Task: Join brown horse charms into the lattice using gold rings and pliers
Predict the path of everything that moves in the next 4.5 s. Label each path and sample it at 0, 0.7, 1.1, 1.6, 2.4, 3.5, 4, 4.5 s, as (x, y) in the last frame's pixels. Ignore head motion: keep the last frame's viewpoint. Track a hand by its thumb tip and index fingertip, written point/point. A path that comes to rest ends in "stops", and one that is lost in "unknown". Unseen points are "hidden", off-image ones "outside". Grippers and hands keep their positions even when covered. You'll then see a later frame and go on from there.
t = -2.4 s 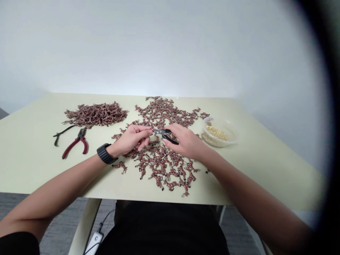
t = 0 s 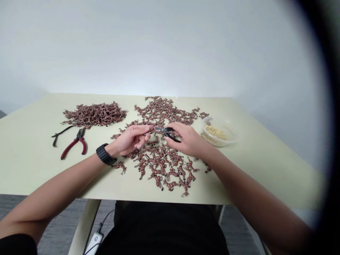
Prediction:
left hand: (148, 129)/(153, 130) (147, 135)/(153, 124) (150, 128)/(156, 126) (150, 129)/(157, 125) (149, 128)/(153, 120) (149, 135)/(155, 123) stops
right hand: (168, 138)/(165, 132) (164, 131)/(161, 143) (166, 135)/(166, 133) (165, 137)/(164, 134) (166, 132)/(165, 135) (166, 134)/(165, 143) (164, 137)/(165, 138) (165, 136)/(167, 140)

